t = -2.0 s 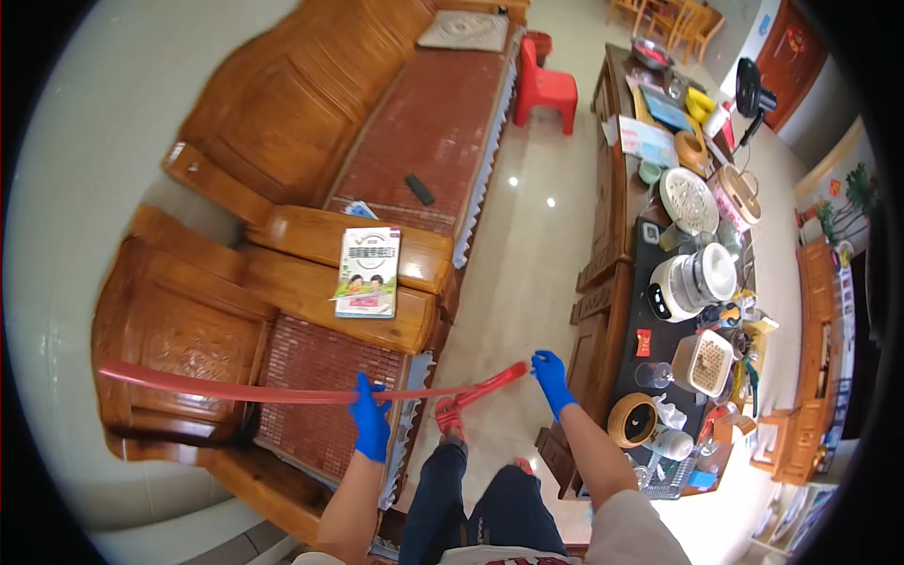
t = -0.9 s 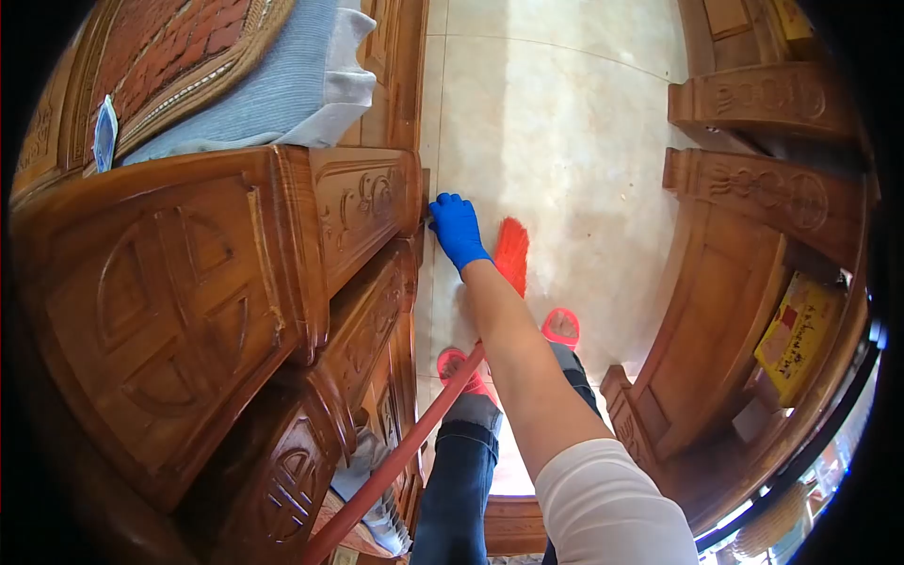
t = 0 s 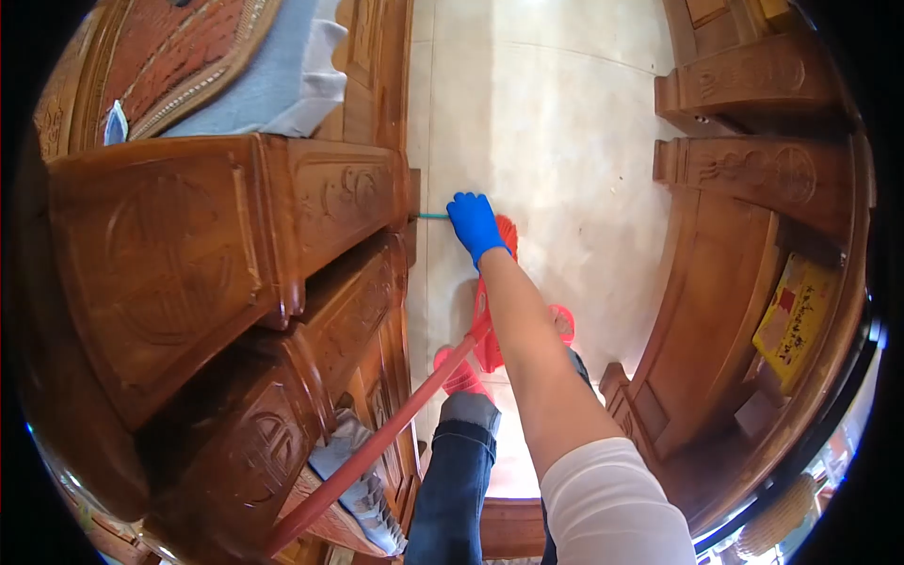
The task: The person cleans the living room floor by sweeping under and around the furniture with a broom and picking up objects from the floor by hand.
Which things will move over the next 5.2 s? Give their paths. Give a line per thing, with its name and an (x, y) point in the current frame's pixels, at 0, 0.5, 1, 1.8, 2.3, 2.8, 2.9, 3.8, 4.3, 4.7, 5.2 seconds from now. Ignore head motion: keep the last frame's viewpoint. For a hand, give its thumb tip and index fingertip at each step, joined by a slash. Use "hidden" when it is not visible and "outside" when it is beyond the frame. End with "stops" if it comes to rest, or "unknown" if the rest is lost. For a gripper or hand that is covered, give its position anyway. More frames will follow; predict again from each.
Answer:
red broom: (384, 435) (318, 534) outside hidden hidden hidden hidden hidden outside outside (680, 457)
thin teal stick: (435, 216) (534, 229) hidden hidden hidden hidden hidden hidden hidden hidden hidden
left hand: (204, 554)/outside outside/(205, 562) unknown
right hand: (455, 214)/(454, 212) (532, 259)/(520, 242) unknown

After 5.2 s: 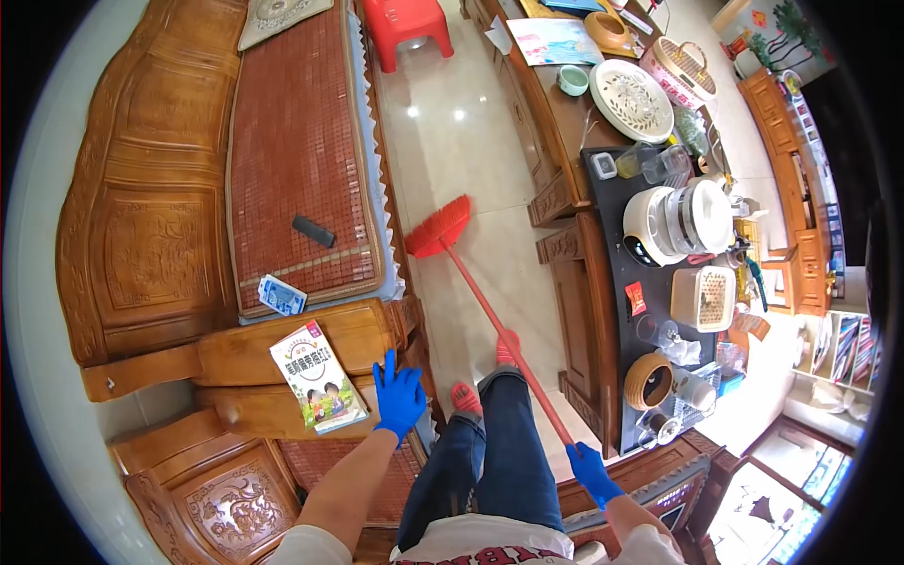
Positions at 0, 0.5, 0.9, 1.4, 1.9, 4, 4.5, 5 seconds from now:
red broom: (508, 343) (498, 356) (541, 388) (529, 353) (518, 326) (404, 280) hidden hidden
left hand: (419, 386)/(419, 373) (420, 386)/(423, 374) (421, 386)/(423, 375) (419, 387)/(422, 375) (418, 387)/(420, 376) (302, 347)/(298, 350) unknown
right hand: (568, 447)/(573, 454) (549, 411)/(554, 416) (592, 456)/(603, 456) (562, 429)/(564, 439) (533, 358)/(533, 370) (470, 273)/(474, 270) unknown

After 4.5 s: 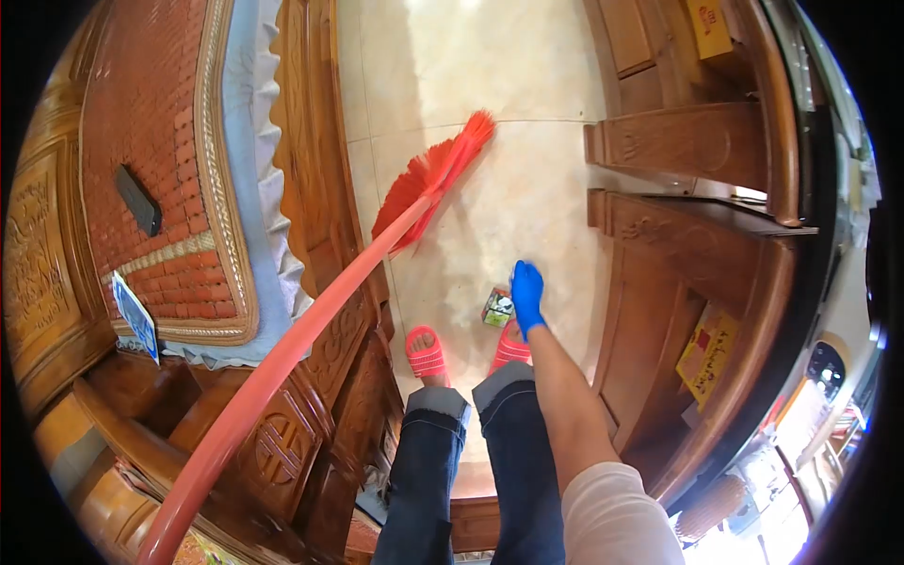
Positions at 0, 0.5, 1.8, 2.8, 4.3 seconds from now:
small colorful card box: (499, 307) hidden (786, 438) hidden hidden

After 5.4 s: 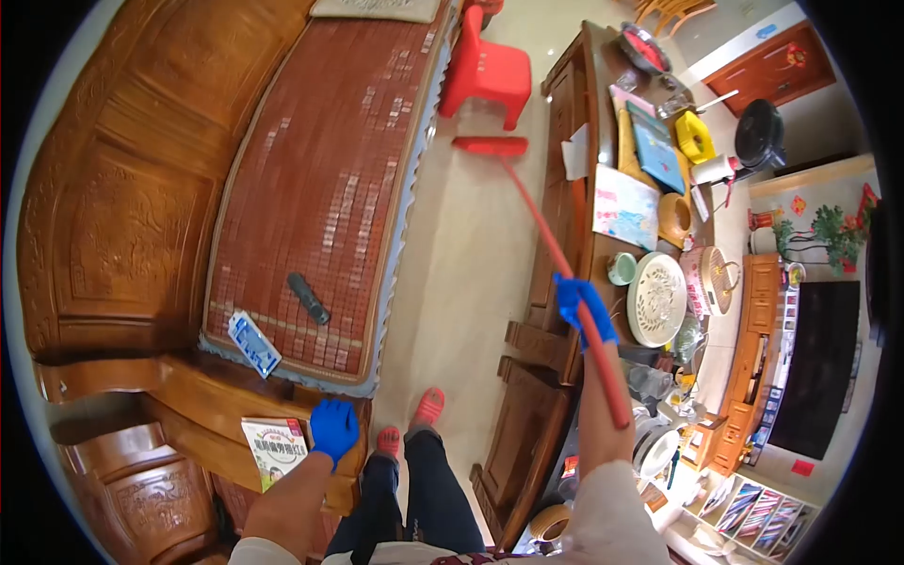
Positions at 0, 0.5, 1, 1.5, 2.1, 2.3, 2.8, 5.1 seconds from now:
red broom: (561, 264) (523, 421) (469, 518) (466, 445) (455, 548) (470, 538) (463, 546) outside
right hand: (572, 289)/(558, 284) (543, 483)/(533, 475) outside (472, 457)/(457, 458) outside outside outside outside

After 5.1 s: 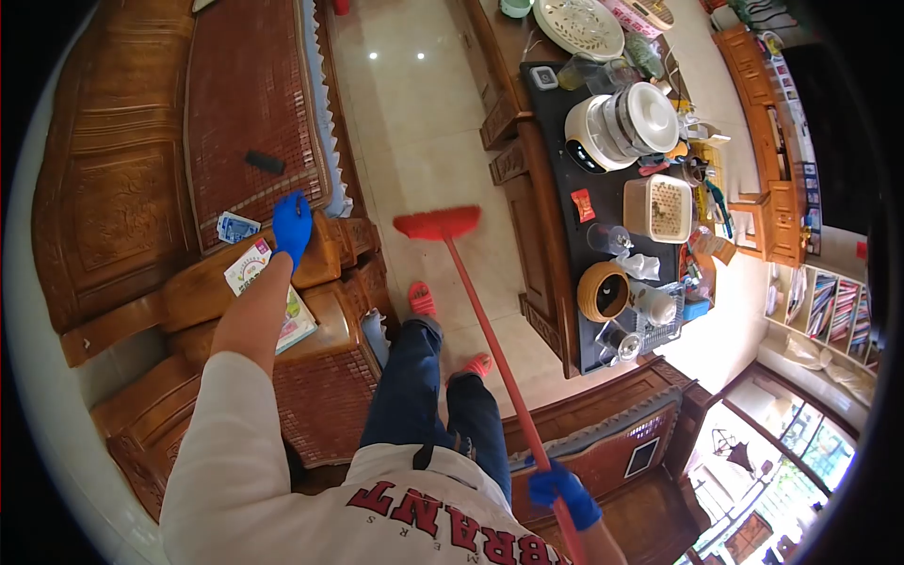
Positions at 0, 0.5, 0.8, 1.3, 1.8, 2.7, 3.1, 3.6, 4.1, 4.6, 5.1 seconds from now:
red broom: (501, 363) (535, 372) (559, 407) (535, 469) (534, 462) (566, 486) (591, 494) (566, 501) (542, 560) (557, 522) (613, 520)
left hand: (304, 200)/(303, 197) (411, 416)/(411, 405) (619, 523)/(644, 505) (596, 564)/outside (598, 554)/(595, 562) outside outside outside outside outside outside
right hand: (538, 458)/(528, 453) (552, 400)/(545, 410) (557, 412)/(551, 421) (485, 378)/(490, 392) (479, 380)/(486, 390) (510, 438)/(510, 441) (527, 438)/(527, 442) (535, 448)/(533, 451) (520, 512)/(517, 512) (505, 472)/(506, 475) (578, 481)/(578, 486)

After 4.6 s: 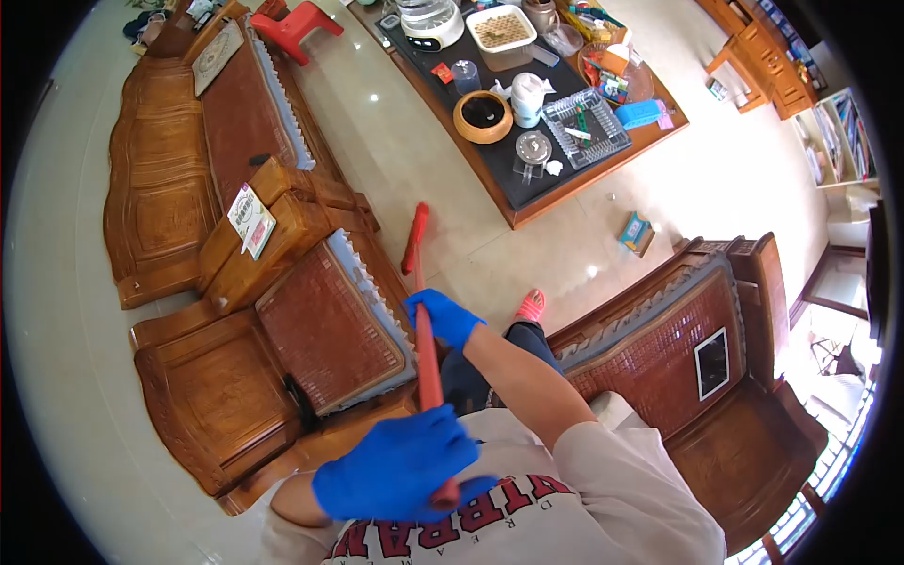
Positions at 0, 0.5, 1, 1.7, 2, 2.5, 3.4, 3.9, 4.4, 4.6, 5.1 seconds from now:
red broom: (422, 318) (569, 352) (624, 321) (699, 221) (710, 205) (648, 162) (488, 317) (575, 296) (597, 258) (625, 240) (568, 267)
open blue cardboard box: (636, 233) (636, 233) (636, 233) (705, 159) (718, 168) stops
left hand: (478, 489)/(467, 464) (651, 492)/(653, 468) (709, 448)/(694, 430) (741, 286)/(732, 261) (742, 320)/(742, 289) (596, 214)/(604, 183) (551, 305)/(531, 275) (725, 252)/(598, 122) (706, 213)/(667, 150) (562, 284)/(586, 258) (713, 191)/(698, 181)
right hand: (408, 301)/(411, 306) (536, 329)/(539, 337) (611, 308)/(612, 315) (681, 209)/(682, 215) (689, 199)/(686, 206) (642, 179)/(636, 180) (484, 316)/(484, 310) (583, 242)/(577, 243) (585, 235)/(581, 236) (619, 207)/(614, 210) (539, 285)/(531, 287)

